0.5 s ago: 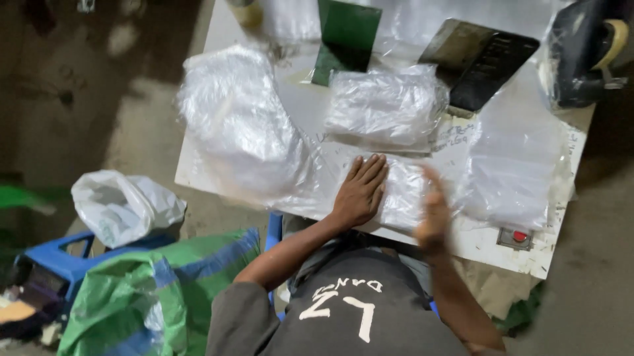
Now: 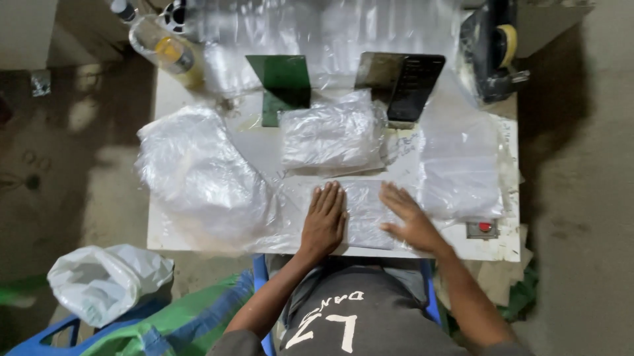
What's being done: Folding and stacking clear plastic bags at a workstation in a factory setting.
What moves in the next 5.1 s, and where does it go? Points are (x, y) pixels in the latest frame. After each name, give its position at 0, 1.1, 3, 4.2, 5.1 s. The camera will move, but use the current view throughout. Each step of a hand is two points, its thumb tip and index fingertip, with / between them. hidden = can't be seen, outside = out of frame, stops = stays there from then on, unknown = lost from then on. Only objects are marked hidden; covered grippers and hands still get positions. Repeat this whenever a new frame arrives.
folded bundle of clear plastic bags: (363, 213) (351, 212) hidden (348, 236) (432, 242)
sheaf of translucent white plastic bags: (460, 166) (412, 260) (360, 223) (355, 224) (436, 238)
single clear plastic bag: hidden hidden hidden (247, 216) (370, 229)
left hand: (346, 212)/(344, 189) (389, 281)/(391, 261) (322, 237)/(312, 206) (238, 210)/(229, 213) (337, 202)/(364, 204)
right hand: (389, 219)/(387, 189) (443, 261)/(444, 223) (303, 246)/(307, 215) (374, 252)/(360, 223) (452, 278)/(457, 242)

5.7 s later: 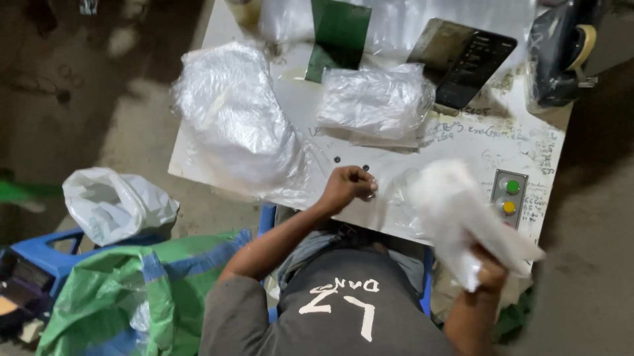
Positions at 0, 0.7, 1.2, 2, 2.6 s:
sheaf of translucent white plastic bags: (470, 218) (407, 200) (392, 175) (392, 185) (398, 181)
single clear plastic bag: (401, 198) (395, 191) (379, 174) (407, 193) (416, 184)
left hand: (375, 184)/(372, 180) (363, 181)/(378, 173) (412, 211)/(413, 205) (427, 250)/(432, 228) (387, 193)/(395, 162)
right hand: (420, 201)/(440, 181) (398, 218)/(404, 190) (402, 200)/(421, 187) (446, 177)/(457, 181) (363, 183)/(380, 151)

